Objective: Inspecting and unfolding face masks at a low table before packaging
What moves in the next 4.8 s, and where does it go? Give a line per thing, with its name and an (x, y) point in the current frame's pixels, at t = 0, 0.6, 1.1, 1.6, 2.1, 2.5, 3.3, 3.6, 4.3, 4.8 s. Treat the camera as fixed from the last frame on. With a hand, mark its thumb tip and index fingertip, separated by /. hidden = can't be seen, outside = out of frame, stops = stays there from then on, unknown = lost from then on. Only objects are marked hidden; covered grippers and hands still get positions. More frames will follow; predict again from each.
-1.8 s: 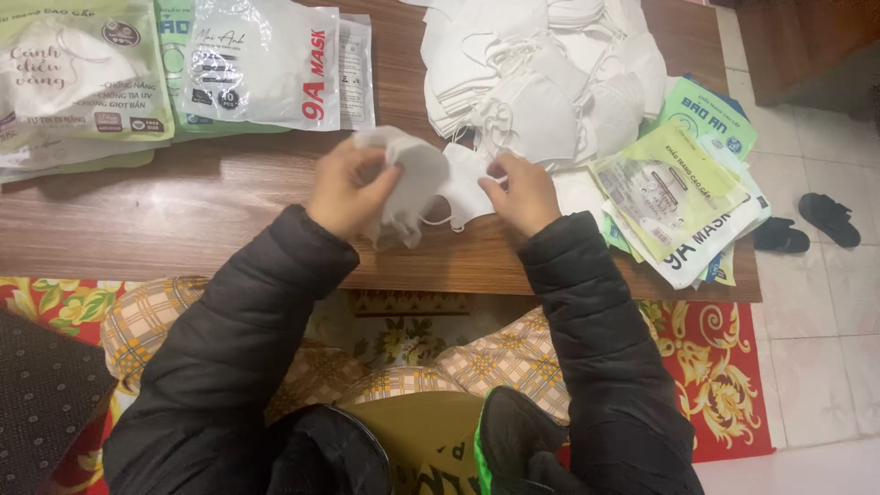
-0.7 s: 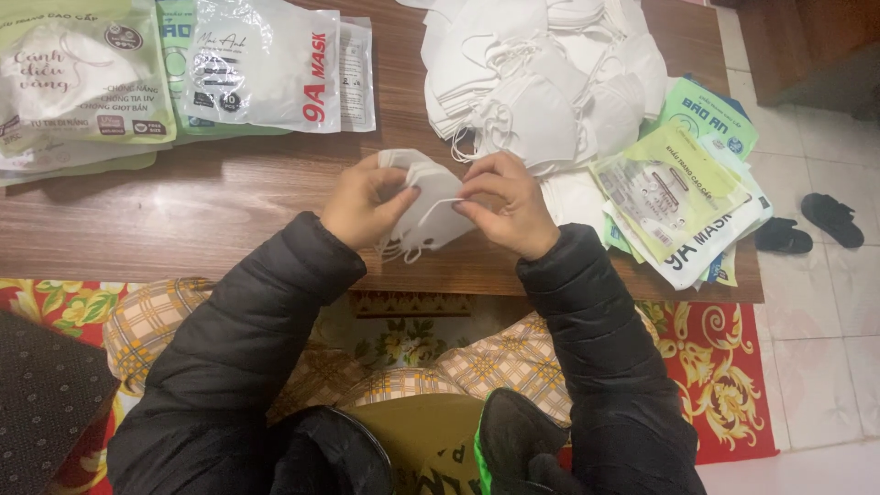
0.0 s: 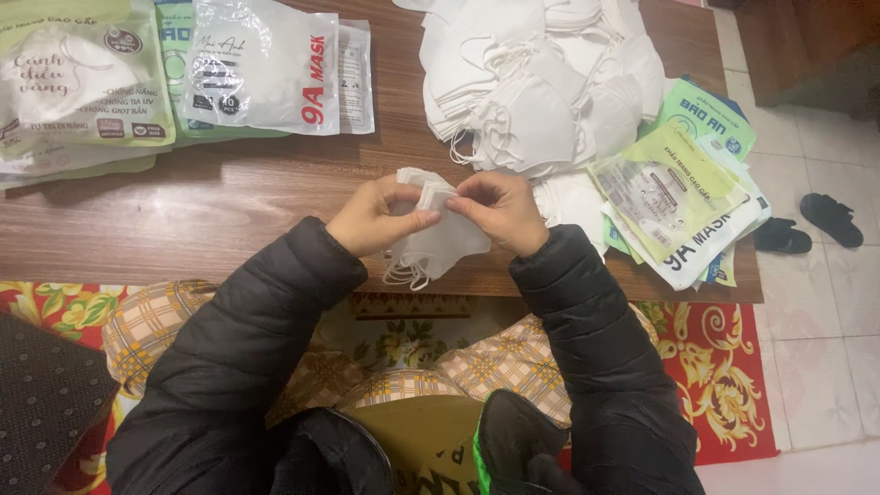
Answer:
small stack of white masks: (433, 224) (434, 212) (437, 219) (420, 195) (414, 195) (384, 180) (384, 180) (384, 180) (384, 180) (406, 210)
bunch of white folded masks: (531, 121) (531, 121) (534, 121) (524, 161) (475, 200) (457, 229) (444, 224) (453, 215) (442, 220) (380, 141)
left hand: (440, 221)/(440, 208) (424, 197)/(424, 188) (432, 204)/(428, 196) (402, 173)/(400, 167) (415, 176)/(419, 160) (430, 196)/(436, 183) (425, 192)/(432, 180) (421, 185)/(428, 175) (433, 206)/(432, 162) (337, 131)/(350, 97)
right hand: (451, 204)/(456, 197) (539, 156)/(566, 125) (541, 150)/(580, 106) (532, 166)/(546, 132) (506, 186)/(504, 176) (467, 211)/(469, 185) (444, 204)/(457, 186) (477, 193)/(488, 188) (448, 177)/(459, 157) (410, 212)/(432, 163)

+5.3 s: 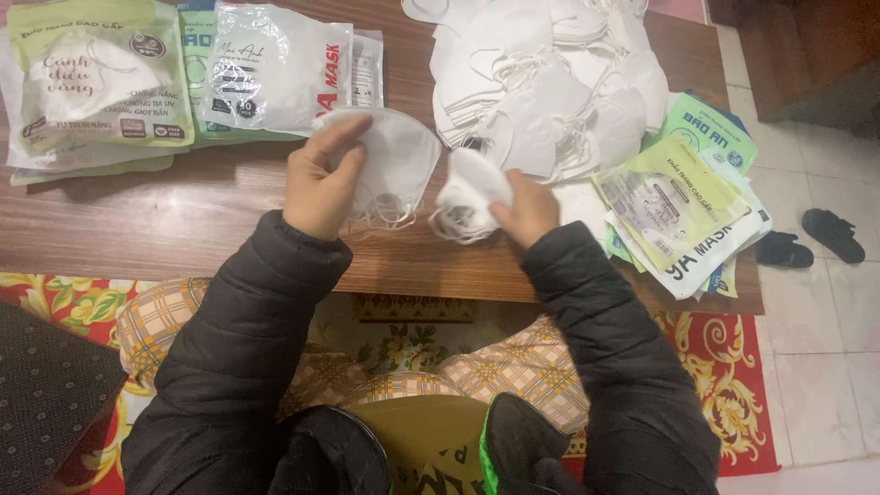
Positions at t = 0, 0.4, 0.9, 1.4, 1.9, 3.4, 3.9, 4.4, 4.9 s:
small stack of white masks: (472, 193) (487, 196) stops
bunch of white folded masks: (389, 162) (407, 185) (398, 177) (423, 216) (426, 207) (438, 214) (415, 206) (439, 214) (423, 193)
white face mask: hidden hidden (495, 165) (449, 224) hidden hidden hidden hidden hidden
left hand: (363, 154)/(370, 118) (392, 169)/(398, 145) (389, 160)/(391, 140) (434, 196)/(433, 190) (418, 184)/(416, 181) (418, 184)/(431, 190) (413, 176)/(426, 186) (427, 181)/(436, 183) (408, 170)/(411, 170)
right hand: (493, 207)/(504, 184) (514, 190)/(525, 189) (530, 170)/(536, 162) (471, 212)/(473, 203) (500, 210)/(513, 183) (481, 195)/(486, 183) (486, 181)/(490, 170) (480, 187)/(485, 181) (500, 197)/(514, 174)

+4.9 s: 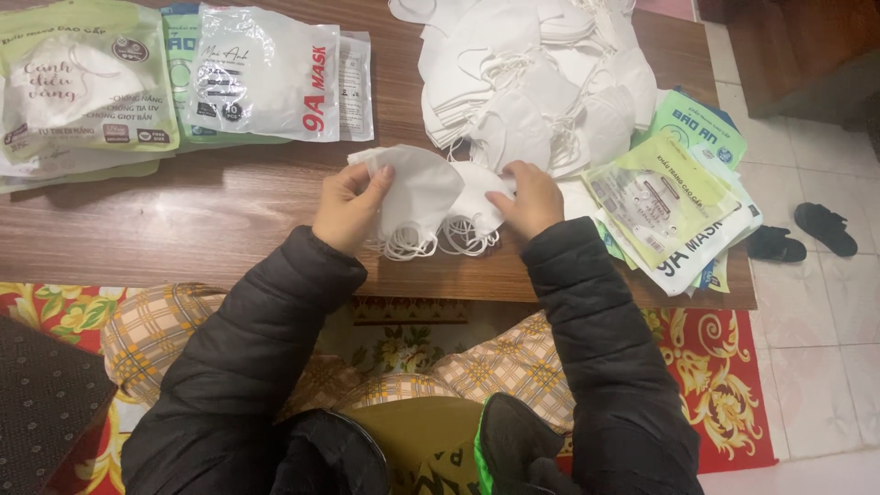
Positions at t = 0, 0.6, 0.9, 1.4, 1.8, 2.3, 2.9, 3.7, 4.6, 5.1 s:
bunch of white folded masks: (413, 193) (410, 192) (402, 185) (427, 209) (417, 198) (415, 193) (405, 190) (430, 215) (406, 190) (406, 191)
white face mask: hidden (475, 184) (495, 161) (445, 208) hidden hidden hidden hidden hidden hidden
white face mask: hidden hidden hidden hidden hidden hidden (464, 193) (441, 215) hidden hidden
left hand: (396, 170)/(399, 171) (394, 167)/(398, 166) (386, 165)/(388, 163) (419, 187)/(419, 184) (405, 179)/(409, 178) (402, 173)/(403, 170) (400, 173)/(400, 170) (423, 197)/(420, 189) (394, 174)/(391, 167) (394, 173)/(391, 168)
right hand: (491, 195)/(505, 172) (496, 177)/(502, 165) (522, 154)/(527, 148) (465, 190)/(468, 185) (474, 182)/(479, 176) (476, 206)/(491, 181) (477, 192)/(491, 164) (440, 218)/(453, 191) (476, 211)/(492, 188) (484, 195)/(491, 180)

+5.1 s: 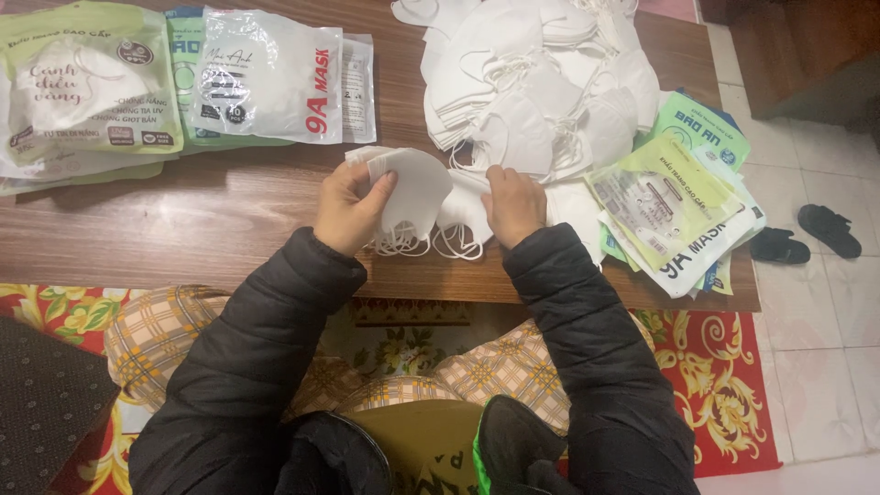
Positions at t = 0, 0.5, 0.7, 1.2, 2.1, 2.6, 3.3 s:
bunch of white folded masks: (408, 193) (393, 182) (404, 194) (429, 215) (438, 216) (430, 220) (408, 214)
white face mask: hidden (489, 182) (464, 198) (444, 215) hidden hidden hidden
left hand: (396, 175)/(393, 169) (387, 163)/(382, 157) (408, 179)/(405, 170) (413, 183)/(417, 183) (418, 182)/(417, 179) (409, 193)/(403, 187) (388, 191)/(386, 184)
right hand: (486, 196)/(494, 181) (517, 164)/(526, 149) (488, 173)/(500, 160) (462, 187)/(473, 180) (468, 188)/(475, 177) (481, 207)/(492, 192) (512, 170)/(523, 159)

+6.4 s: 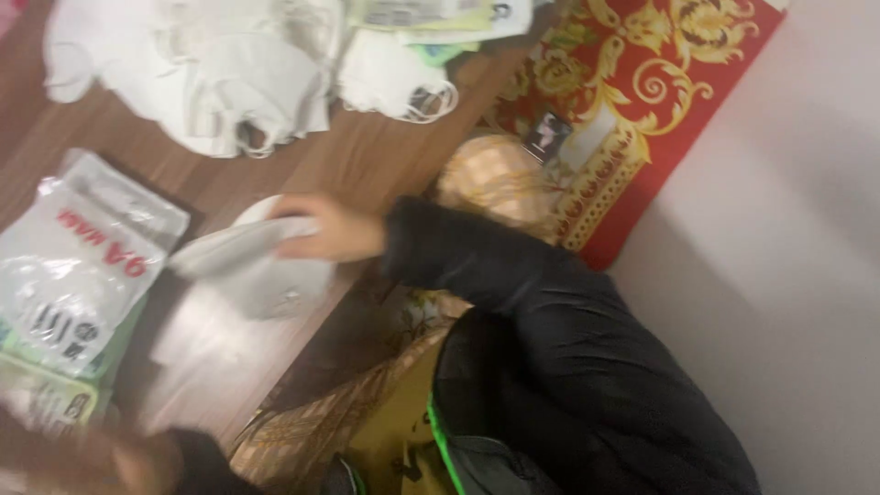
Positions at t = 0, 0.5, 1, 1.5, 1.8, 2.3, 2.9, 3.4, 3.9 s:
bunch of white folded masks: (259, 264) (179, 298) (169, 230) (163, 250) (197, 273) (223, 279) (230, 263) (251, 264) (244, 273)
small pile of white masks: hidden (264, 221) (266, 225) (268, 230) (313, 230) stops
white face mask: hidden hidden hidden hidden hidden hidden (262, 194) (256, 250) hidden
left hand: (74, 403)/(1, 398) (158, 315)/(98, 283) (136, 249)/(118, 213) (125, 270)/(92, 237) (166, 287)/(132, 261) (194, 296)/(173, 273) (192, 249)/(192, 239) (217, 261)/(223, 260) (204, 273)/(209, 269)
right hand: (283, 259)/(265, 230) (197, 266)/(192, 258) (248, 255)/(228, 227) (255, 190)/(238, 182) (293, 210)/(281, 166) (287, 168)/(282, 162) (298, 190)/(285, 176) (254, 212)/(245, 197) (321, 197)/(299, 163)

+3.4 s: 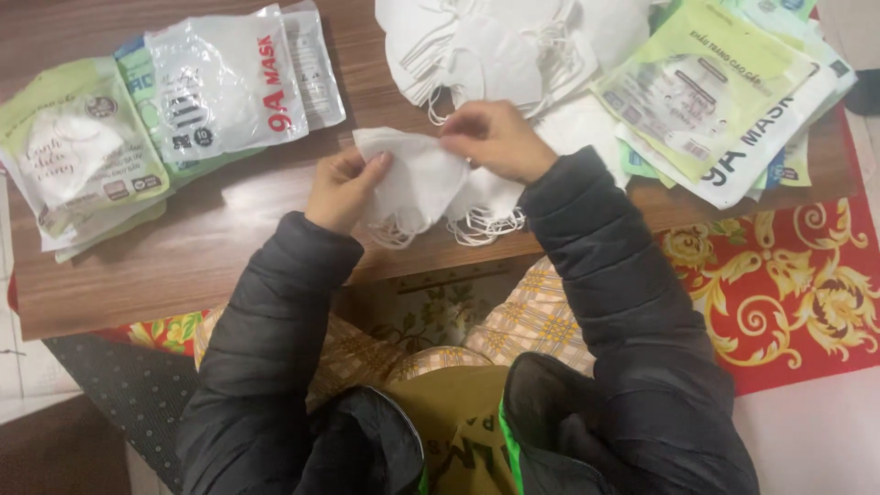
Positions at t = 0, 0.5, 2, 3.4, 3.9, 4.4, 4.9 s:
bunch of white folded masks: (410, 179) (384, 181) (375, 199) (365, 192) (373, 163) stops
left hand: (393, 157)/(392, 160) (363, 157)/(361, 158) (375, 156)/(387, 149) (385, 161)/(396, 146) (333, 131)/(343, 122) (340, 132)/(349, 124) (326, 129)/(337, 120)
right hand: (443, 145)/(442, 129) (476, 172)/(478, 137) (429, 151)/(430, 141) (431, 151)/(438, 139) (472, 179)/(468, 139) (473, 160)/(472, 148) (483, 116)/(480, 104)

